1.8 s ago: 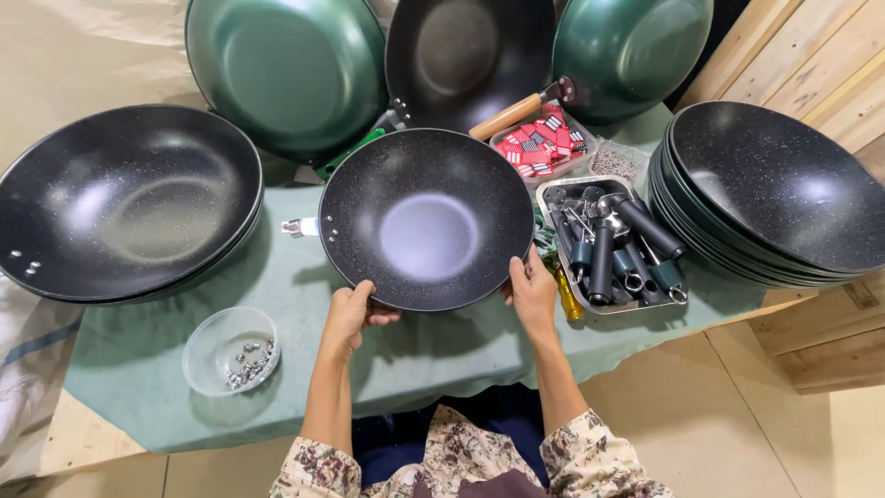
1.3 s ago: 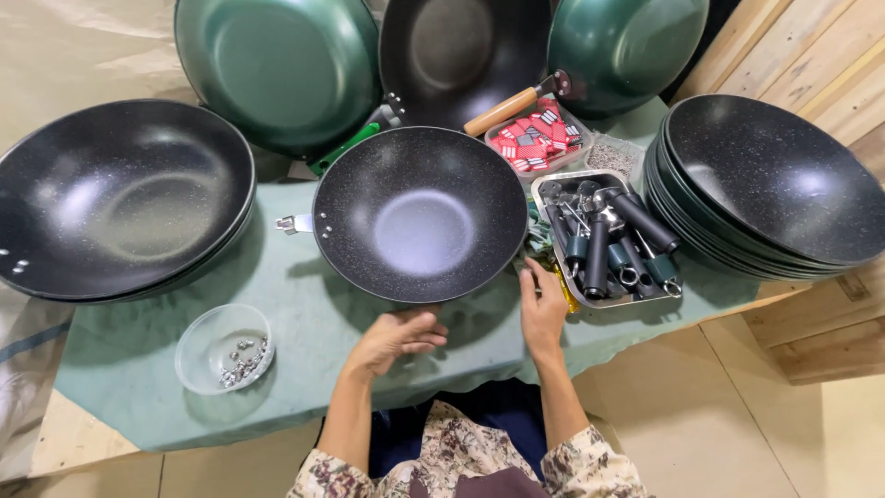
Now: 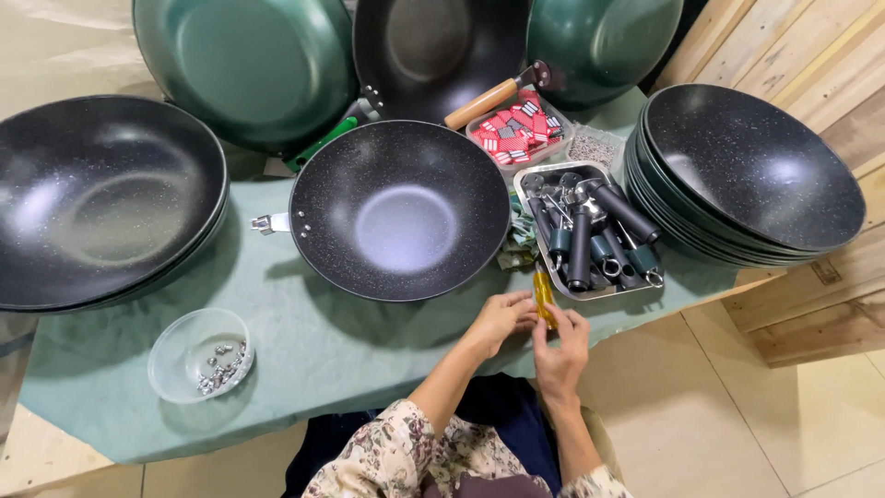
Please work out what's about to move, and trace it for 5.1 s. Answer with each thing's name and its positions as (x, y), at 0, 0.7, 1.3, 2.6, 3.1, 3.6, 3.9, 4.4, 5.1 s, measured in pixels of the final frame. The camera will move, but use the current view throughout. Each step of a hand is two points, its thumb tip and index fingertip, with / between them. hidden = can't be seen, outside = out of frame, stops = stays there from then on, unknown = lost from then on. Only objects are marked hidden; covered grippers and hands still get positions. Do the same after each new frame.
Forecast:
yellow-handled screwdriver: (541, 281) (586, 345) (429, 236) (381, 198) (378, 193) stops
left hand: (535, 299)/(532, 294) (573, 338)/(588, 328) (415, 247)/(419, 230) (317, 223)/(302, 212) (323, 238)/(318, 226) (321, 236)/(317, 226) (319, 226)/(313, 211) stops
right hand: (544, 320)/(548, 306) (642, 401)/(645, 391) (484, 246)/(485, 227) (423, 188)/(421, 173) (420, 182)/(418, 169) (419, 179)/(416, 166) (419, 183)/(417, 164) (419, 168)/(419, 169) (419, 171)/(419, 170)

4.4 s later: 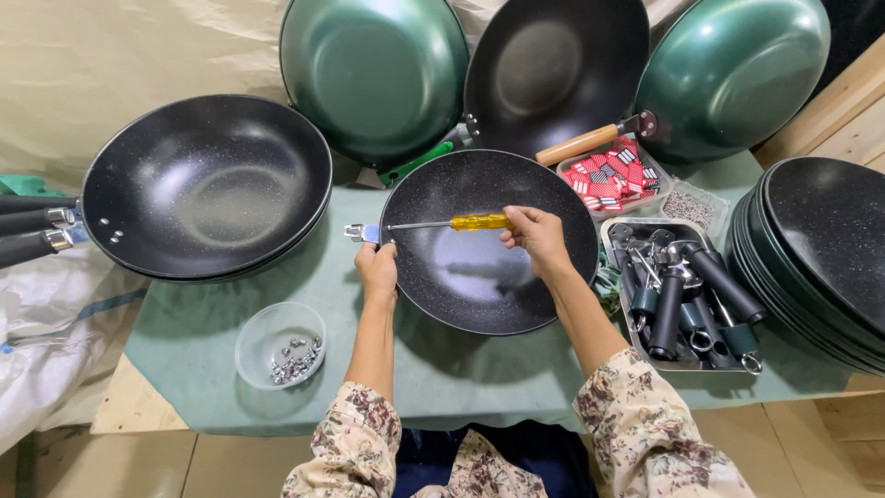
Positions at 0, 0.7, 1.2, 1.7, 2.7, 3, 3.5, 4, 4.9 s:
right hand: (507, 210)/(506, 210) (507, 212)/(506, 211) (506, 217)/(508, 217) (503, 225)/(506, 216) stops

